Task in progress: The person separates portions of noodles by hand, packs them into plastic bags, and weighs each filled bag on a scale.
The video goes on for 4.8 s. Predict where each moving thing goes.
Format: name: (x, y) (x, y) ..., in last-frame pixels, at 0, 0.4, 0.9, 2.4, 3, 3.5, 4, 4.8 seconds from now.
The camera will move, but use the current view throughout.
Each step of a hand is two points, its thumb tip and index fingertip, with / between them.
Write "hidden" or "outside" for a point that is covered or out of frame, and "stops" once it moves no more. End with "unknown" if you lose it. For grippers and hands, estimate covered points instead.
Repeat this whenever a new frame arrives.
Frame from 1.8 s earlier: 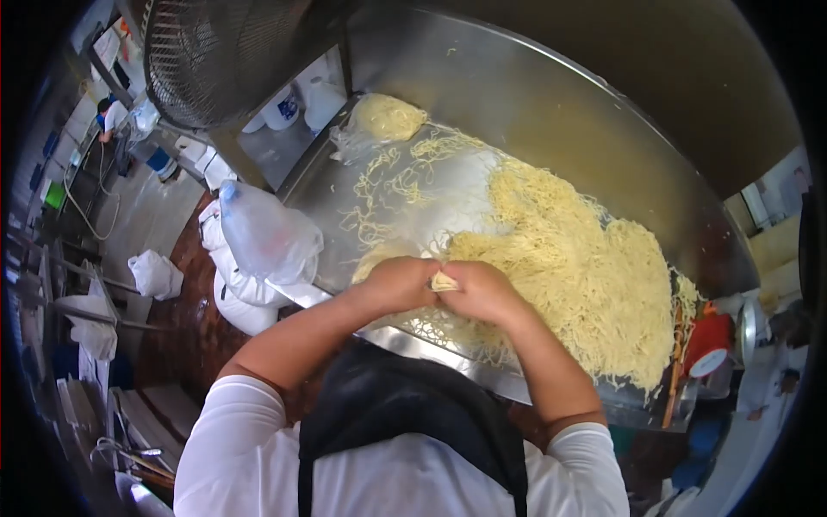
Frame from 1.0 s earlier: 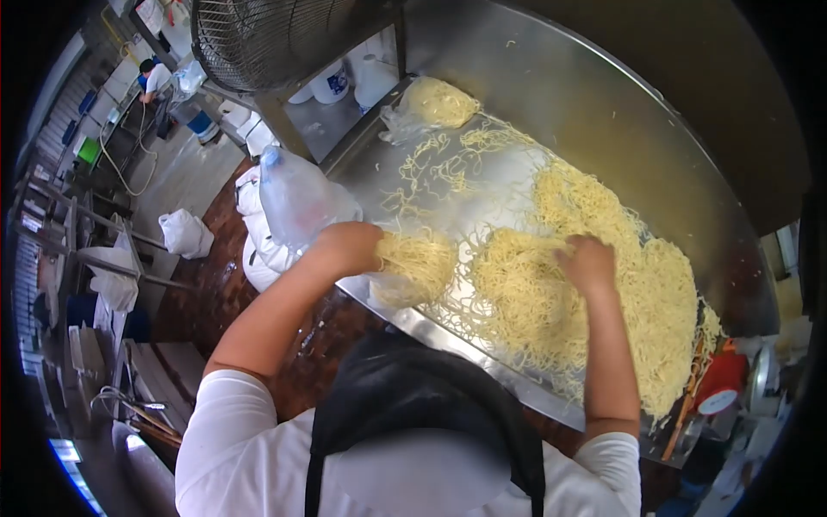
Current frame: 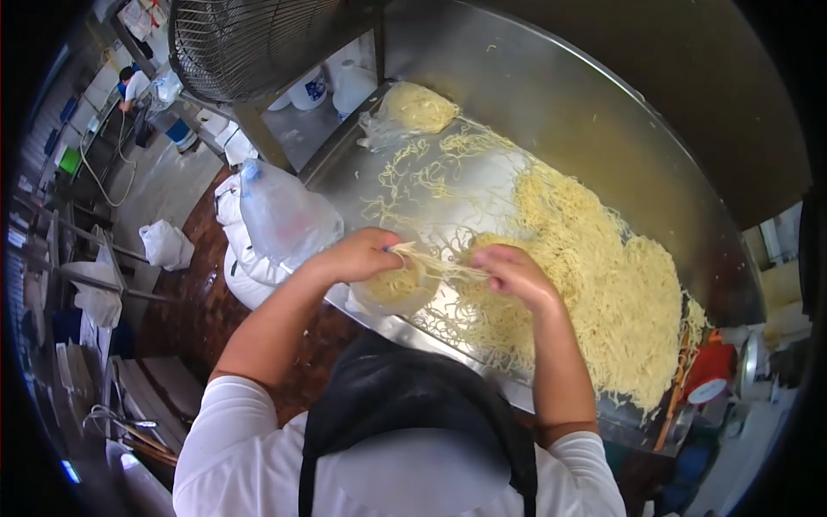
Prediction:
clear zip bag of noodles: (393, 280) (389, 271) (389, 268) (544, 406) (657, 417) (746, 399) (757, 367) (750, 366)
left hand: (405, 265)/(405, 260) (349, 273)/(355, 256) (365, 272)/(380, 241) (537, 374)/(548, 374) (701, 404)/(699, 408) (782, 379)/(782, 381) (784, 366)/(784, 367) (776, 368)/(774, 361)
right hand: (478, 252)/(478, 268) (545, 244)/(557, 242) (413, 290)/(413, 283) (596, 444)/(602, 437) (660, 454)/(666, 441) unknown

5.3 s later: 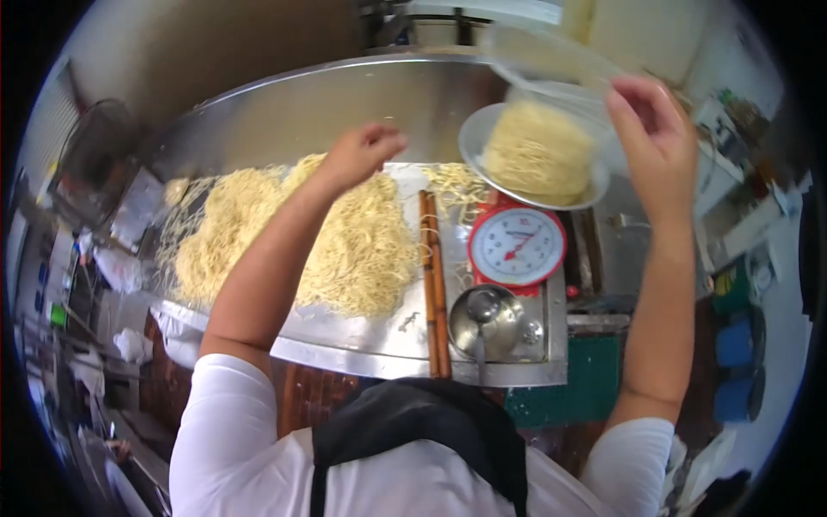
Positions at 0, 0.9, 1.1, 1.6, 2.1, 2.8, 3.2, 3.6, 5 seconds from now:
large pile of yellow noodles: (300, 239) (289, 243) (300, 246) (291, 227) (279, 230) stops
handful of noodles: hidden hidden hidden hidden (192, 238) (178, 229) (193, 235) (180, 238) (234, 231)
left hand: (403, 141)/(396, 139) (230, 268)/(218, 255) (227, 241)/(222, 240) (223, 235)/(222, 230) (191, 236)/(192, 239) (138, 204)/(141, 209) (138, 208)/(140, 214) (159, 217)/(163, 217) (223, 262)/(226, 271)
right hand: (614, 102)/(615, 88) (304, 276)/(299, 257) (295, 282)/(298, 263) (272, 206)/(280, 203) (240, 262)/(251, 255) (220, 258)/(223, 249) (276, 269)/(284, 257) (192, 268)/(202, 262) (228, 207)/(231, 204)

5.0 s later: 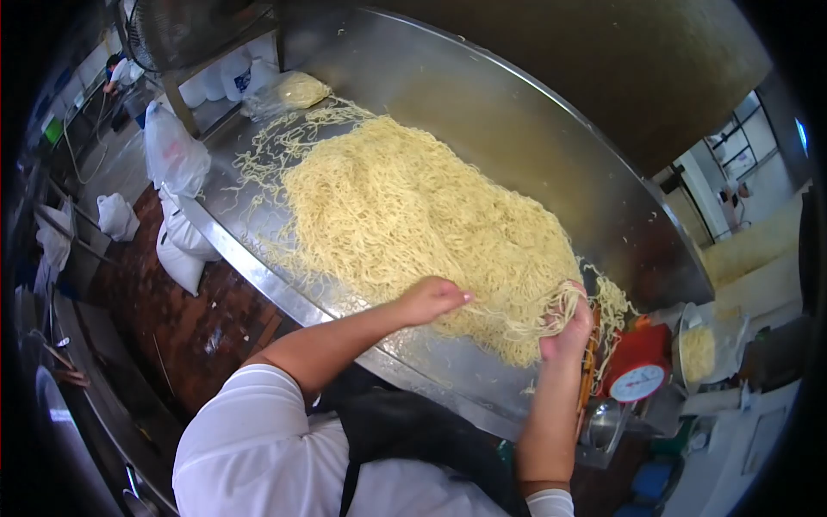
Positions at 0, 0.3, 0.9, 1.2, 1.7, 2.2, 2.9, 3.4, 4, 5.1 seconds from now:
handful of noodles: (553, 313) (570, 316) (545, 347) (611, 377) (768, 350) (729, 337) hidden hidden hidden hidden
small pinch of noodle strands: hidden hidden hidden hidden hidden hidden hidden hidden (728, 353) (667, 152)
left hand: (467, 308)/(454, 313) (426, 265)/(413, 254) (532, 342)/(531, 331) (617, 353)/(619, 340) (726, 370)/(742, 334) (735, 352)/(726, 338) (734, 331)/(731, 314) (720, 331)/(726, 315) (734, 350)/(738, 335) (686, 129)/(687, 132)
right hand: (573, 289)/(569, 283) (582, 297)/(580, 292) (544, 353)/(546, 328) (607, 378)/(607, 362) (773, 348)/(773, 337) (729, 340)/(730, 335) (748, 341)/(747, 337) (746, 342)/(754, 332) (736, 343)/(735, 338) (723, 344)/(723, 341)

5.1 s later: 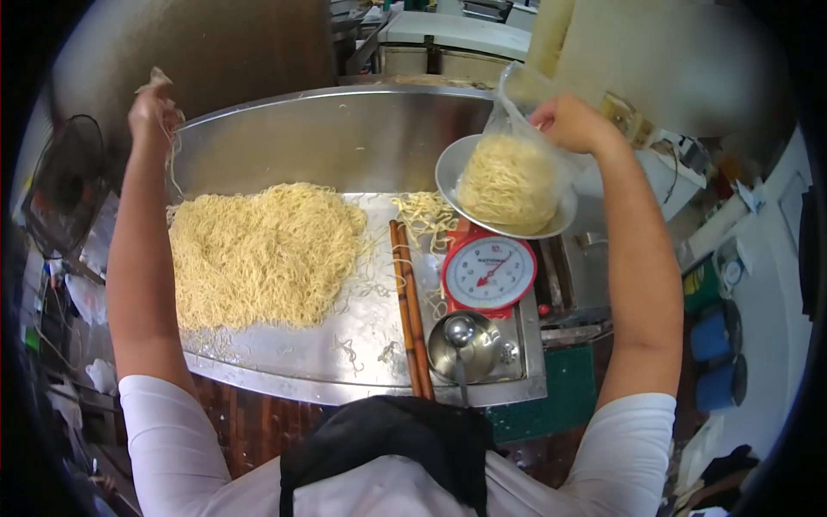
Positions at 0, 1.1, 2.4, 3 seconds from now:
left hand: (161, 89)/(167, 87) (267, 193)/(256, 177) (235, 10)/(243, 20) (251, 244)/(248, 237)
right hand: (543, 134)/(543, 131) (528, 154)/(523, 145) (550, 124)/(553, 126) (550, 148)/(542, 138)

